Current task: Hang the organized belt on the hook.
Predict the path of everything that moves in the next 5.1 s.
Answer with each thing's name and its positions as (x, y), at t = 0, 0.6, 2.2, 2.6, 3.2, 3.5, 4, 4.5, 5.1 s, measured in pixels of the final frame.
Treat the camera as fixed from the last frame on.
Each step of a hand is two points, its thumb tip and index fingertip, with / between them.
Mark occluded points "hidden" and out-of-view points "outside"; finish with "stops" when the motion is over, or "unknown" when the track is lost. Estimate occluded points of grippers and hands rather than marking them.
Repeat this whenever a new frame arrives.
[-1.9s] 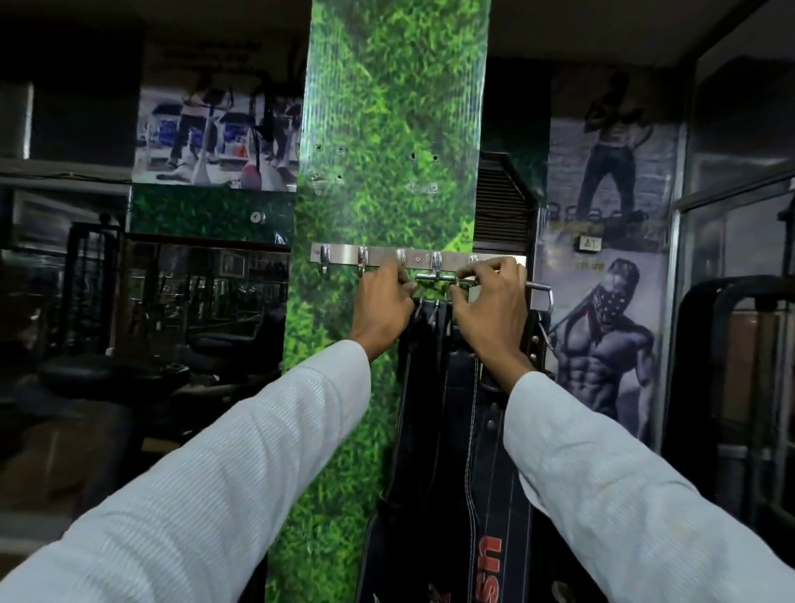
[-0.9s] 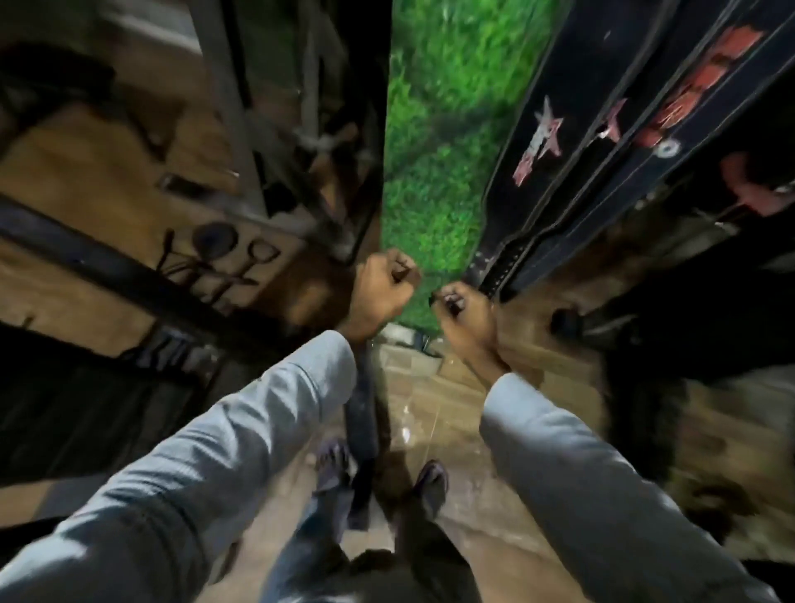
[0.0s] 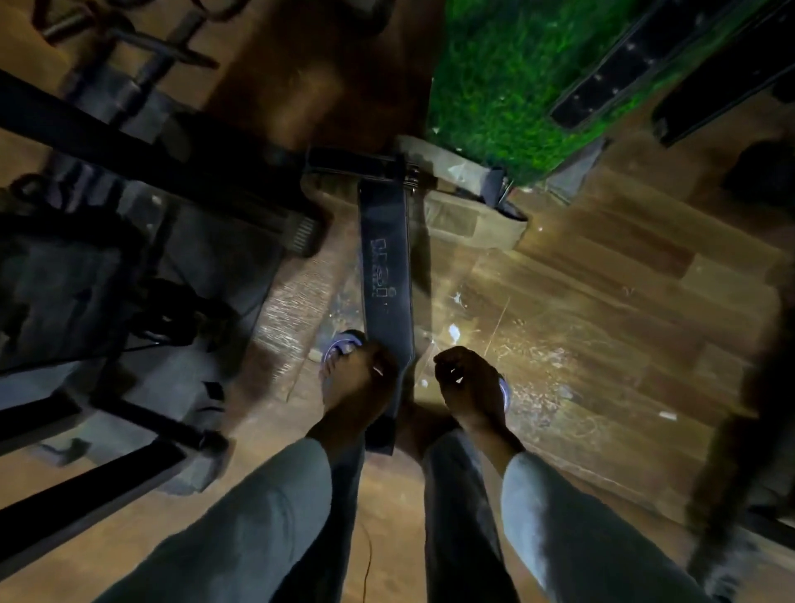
black Iron Blast weightlifting belt with tan lining: (457, 220) (457, 220) hidden (365, 391) (496, 112) outside hidden hidden hidden
left hand: (388, 364)/(385, 367) (402, 299)/(402, 298) unknown
right hand: (442, 364)/(434, 365) (472, 252)/(492, 226) unknown

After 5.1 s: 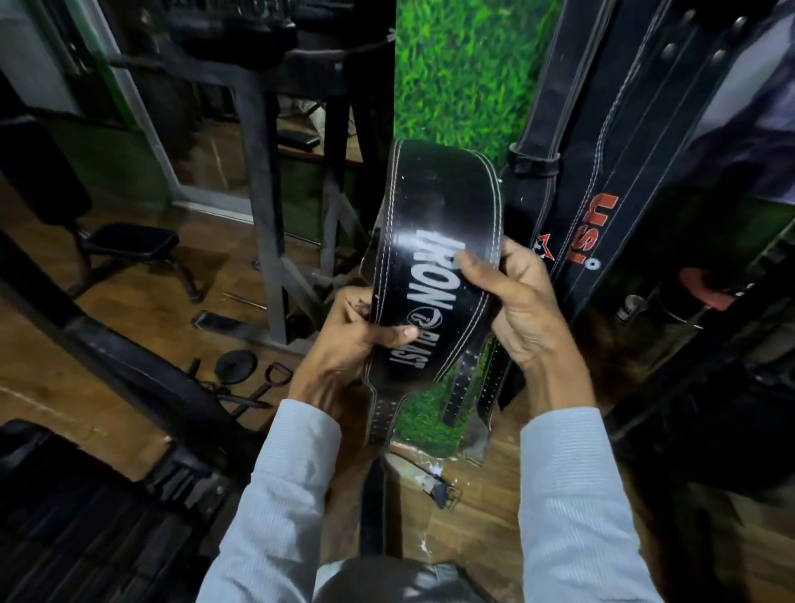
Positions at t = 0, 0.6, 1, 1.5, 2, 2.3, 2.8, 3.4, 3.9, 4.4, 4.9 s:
black Iron Blast weightlifting belt with tan lining: (432, 292) (425, 352) (414, 397) (399, 442) (399, 459) (403, 458) (380, 454) (376, 457) (374, 455) (374, 428) (421, 260)
left hand: (415, 337)/(420, 301) (422, 302)/(417, 274) (404, 254)/(415, 255) (418, 326)/(410, 303) (414, 273)/(415, 279) (427, 296)/(423, 272) (428, 313)/(424, 285) (426, 313)/(422, 281) (418, 304)/(415, 269) (417, 277)/(413, 247) outside
right hand: (458, 266)/(459, 240) (453, 289)/(449, 249) (437, 309)/(439, 286) (437, 264)/(438, 255) (427, 302)/(433, 283) (439, 309)/(445, 268) (505, 211)/(449, 237) (450, 228)/(406, 267) (433, 296)/(419, 279) (438, 198)/(439, 203) outside

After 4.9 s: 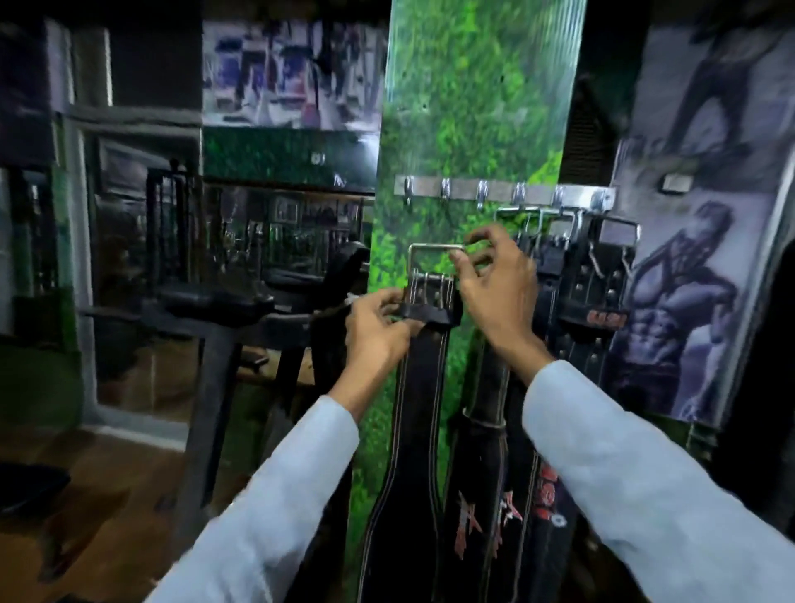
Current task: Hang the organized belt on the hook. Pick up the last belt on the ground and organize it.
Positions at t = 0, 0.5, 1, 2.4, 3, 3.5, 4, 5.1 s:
black Iron Blast weightlifting belt with tan lining: (402, 559) (411, 482) (399, 545) outside outside hidden hidden outside
left hand: (420, 328)/(404, 302) (429, 255)/(416, 239) (428, 299)/(422, 304) outside outside outside outside outside
right hand: (454, 251)/(467, 241) (467, 203)/(473, 205) (453, 267)/(466, 256) outside outside outside outside outside

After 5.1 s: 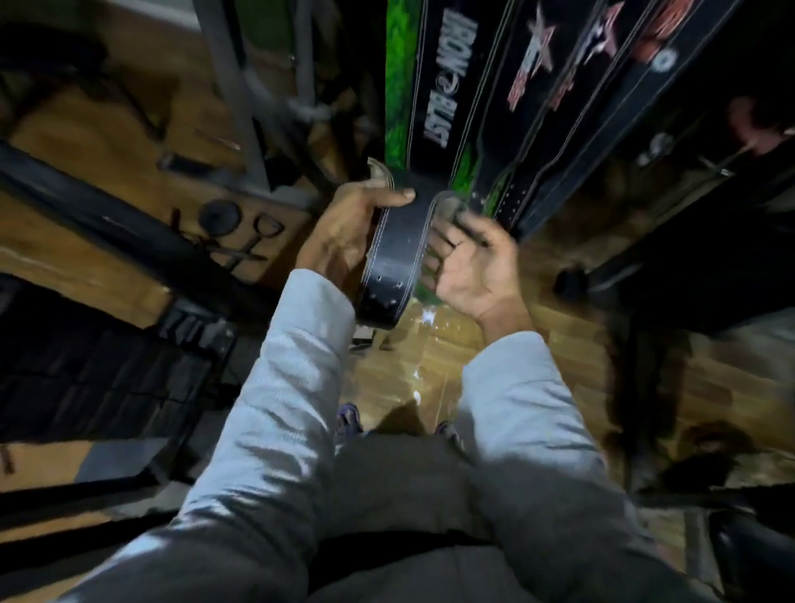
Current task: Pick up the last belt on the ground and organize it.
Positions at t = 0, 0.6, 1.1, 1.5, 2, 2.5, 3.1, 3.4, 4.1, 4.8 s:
black USI Universal weightlifting belt: (404, 230) (376, 138) (298, 9) (333, 36) (387, 58) (397, 181) (405, 250) (404, 260) (338, 270) (331, 298)
left hand: (419, 209)/(419, 213) (333, 129)/(371, 158) (311, 243)/(312, 166) (293, 89)/(281, 20) (341, 141)/(342, 83) (416, 169)/(411, 155) (378, 70)/(376, 8) (403, 123)/(394, 82) (387, 71)/(383, 25) (411, 106)/(416, 73)
right hand: (448, 216)/(425, 219) (395, 190)/(390, 172) (400, 112)/(398, 55) (427, 179)/(424, 103) (412, 119)/(441, 45) outside/(454, 40) (397, 42)/(419, 114) outside outside outside

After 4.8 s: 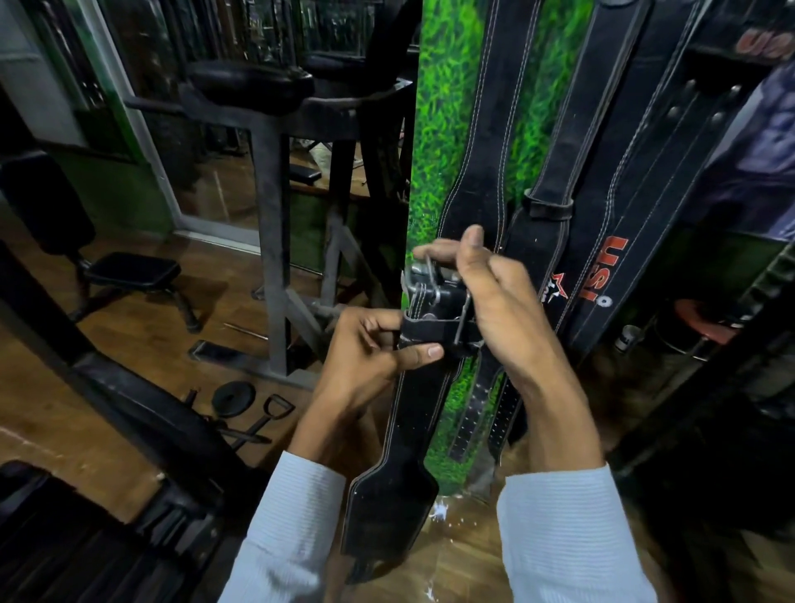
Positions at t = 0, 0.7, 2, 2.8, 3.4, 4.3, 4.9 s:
black USI Universal weightlifting belt: (389, 510) (352, 465) (399, 238) (411, 235) (423, 293) (387, 379) (426, 492)
left hand: (436, 351)/(438, 332) (389, 316)/(381, 274) outside outside (460, 27)/outside (393, 285)/(388, 255) (412, 541)/(404, 498)
right hand: (472, 228)/(420, 267) (435, 228)/(423, 235) outside outside (459, 98)/(470, 91) (430, 293)/(444, 260) (445, 555)/(455, 524)

